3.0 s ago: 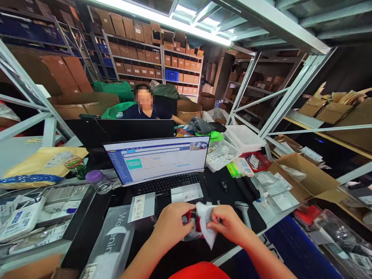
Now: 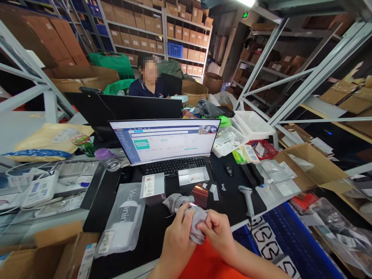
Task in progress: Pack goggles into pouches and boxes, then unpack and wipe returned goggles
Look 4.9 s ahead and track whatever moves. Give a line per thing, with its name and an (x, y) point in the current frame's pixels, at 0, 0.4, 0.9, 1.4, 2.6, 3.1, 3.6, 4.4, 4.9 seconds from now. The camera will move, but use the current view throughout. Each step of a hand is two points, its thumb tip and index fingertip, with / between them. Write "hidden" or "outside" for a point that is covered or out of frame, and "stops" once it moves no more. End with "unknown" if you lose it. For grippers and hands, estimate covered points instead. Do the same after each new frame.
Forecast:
red mirrored goggles: (198, 205) (199, 211) (201, 206) (201, 205) (208, 201) (197, 197) (198, 201) (204, 202) (184, 197)
small white wipe: (198, 223) (199, 232) (211, 215) (205, 221) (216, 204) (231, 199) (203, 192) (220, 182) (240, 184)
left hand: (191, 224)/(193, 211) (186, 227)/(196, 218) (188, 229)/(197, 222) (201, 225)/(199, 214) (199, 217)/(203, 214) (191, 206)/(195, 204) (196, 210)/(200, 205) (198, 210)/(202, 209) (185, 193)/(180, 192)
right hand: (197, 223)/(211, 232) (197, 237)/(215, 235) (218, 203)/(226, 206) (204, 221)/(210, 229) (215, 193)/(213, 197) (232, 190)/(236, 191) (212, 213)/(200, 202) (232, 175)/(226, 170) (251, 184)/(245, 179)

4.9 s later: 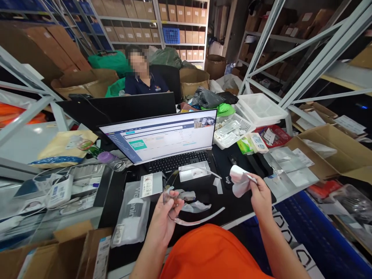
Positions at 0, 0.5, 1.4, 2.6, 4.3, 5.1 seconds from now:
red mirrored goggles: (174, 200) (176, 198) (178, 203) (200, 202) (221, 186) (213, 198)
small white wipe: (239, 181) (199, 211) (228, 181) (232, 180) stops
translucent protective sleeve: (196, 207) (196, 207) (196, 207) (196, 207) (200, 206) (185, 231)
left hand: (175, 197)/(172, 194) (175, 198)/(174, 196) (172, 195)/(169, 196) (185, 206)/(192, 205) (200, 204)/(200, 206) (179, 217)/(185, 213)
right hand: (251, 182)/(245, 176) (203, 207)/(193, 205) (220, 186)/(214, 178) (213, 199)/(212, 200) (238, 195)/(234, 192) (232, 202)/(226, 200)

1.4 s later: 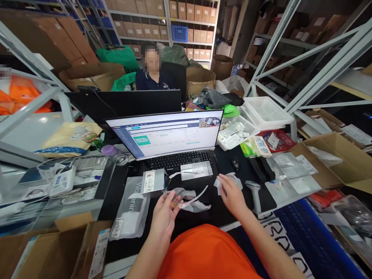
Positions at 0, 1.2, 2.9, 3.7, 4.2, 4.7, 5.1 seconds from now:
red mirrored goggles: (179, 200) (201, 201) (223, 187) (215, 198) (207, 207) (216, 190) (216, 193)
translucent protective sleeve: (196, 206) (196, 206) (202, 205) (189, 229) (192, 235) (179, 218) (179, 198)
left hand: (174, 192)/(171, 193) (187, 204)/(193, 203) (200, 203)/(200, 205) (180, 215)/(186, 211) (189, 214)/(191, 218) (181, 207)/(184, 205) (192, 206)/(194, 206)
right hand: (222, 186)/(216, 178) (214, 198)/(213, 199) (240, 197)/(236, 194) (234, 204)/(228, 201) (226, 214)/(220, 212) (231, 203)/(228, 201) (231, 205)/(227, 204)

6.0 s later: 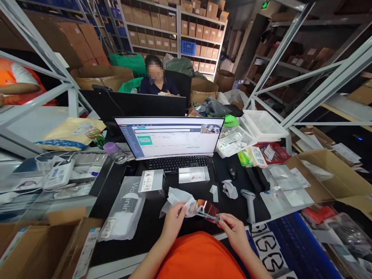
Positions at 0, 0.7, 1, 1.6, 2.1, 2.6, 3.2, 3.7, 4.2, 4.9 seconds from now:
red mirrored goggles: (203, 210) (195, 217) (192, 219) (197, 221) (198, 211) (195, 212) (192, 214) (189, 218) (190, 219) (187, 216)
translucent protective sleeve: (181, 200) (166, 201) (161, 201) (172, 212) (180, 202) (175, 208) (172, 215) (185, 208) (189, 214) (185, 218)
left hand: (185, 206)/(189, 209) (183, 203)/(181, 211) (182, 207)/(180, 213) (199, 215)/(193, 213) (183, 219)/(181, 227) (189, 221)/(190, 226) (181, 225)/(184, 232) (181, 223)/(184, 234) (182, 226)/(184, 231) unknown
right hand: (219, 221)/(215, 220) (209, 224)/(200, 218) (206, 226)/(197, 221) (209, 221)/(205, 225) (211, 220)/(207, 226) (201, 221)/(197, 224) (199, 214)/(198, 225) (198, 214)/(193, 219) (197, 217)/(193, 222) (189, 216)/(187, 220)

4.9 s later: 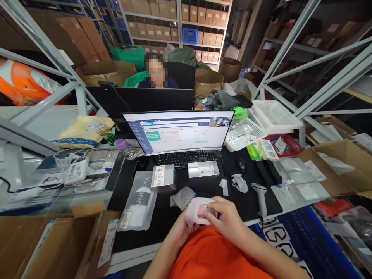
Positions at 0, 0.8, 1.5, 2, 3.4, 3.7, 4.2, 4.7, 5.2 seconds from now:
red mirrored goggles: (202, 211) (216, 214) (226, 195) (213, 200) (214, 193) (214, 188) (215, 185) (215, 181) (211, 178)
translucent protective sleeve: (198, 212) (215, 214) (190, 192) (228, 188) stops
large white tissue: hidden hidden hidden hidden hidden hidden hidden (266, 146) (232, 163)
right hand: (204, 211)/(202, 214) (231, 212)/(228, 220) (245, 196)/(238, 196) (233, 198)/(226, 199) (232, 187)/(227, 182) (248, 172)/(243, 171) (258, 155)/(259, 152) (268, 145)/(270, 145) (250, 162)/(247, 160)

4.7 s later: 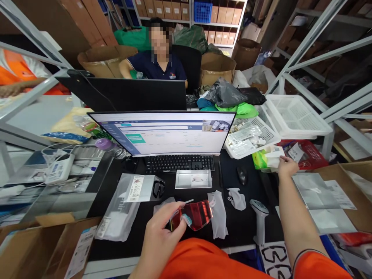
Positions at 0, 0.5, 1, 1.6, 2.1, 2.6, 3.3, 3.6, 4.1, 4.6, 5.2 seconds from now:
red mirrored goggles: (192, 215) (184, 217) (168, 229) (166, 234) (162, 243) (156, 245) (173, 243) (166, 249) (173, 246) (176, 244) (172, 234)
large white tissue: (276, 157) (225, 182) (179, 241) (173, 230) (175, 228) (167, 237) (166, 276) outside outside (180, 277) (175, 273)
left hand: (182, 216)/(185, 206) (173, 221)/(175, 214) (158, 237)/(157, 228) (162, 245)/(164, 234) (160, 243)/(164, 226) (159, 248)/(166, 229) (161, 250)/(160, 223) (156, 253)/(155, 225) (161, 250)/(166, 226) (166, 249)/(169, 225) (161, 241)/(162, 219)
right hand: (280, 156)/(282, 156) (248, 188)/(246, 181) (186, 264)/(175, 252) (174, 237)/(189, 224) (187, 252)/(169, 246) (177, 261)/(154, 250) unknown

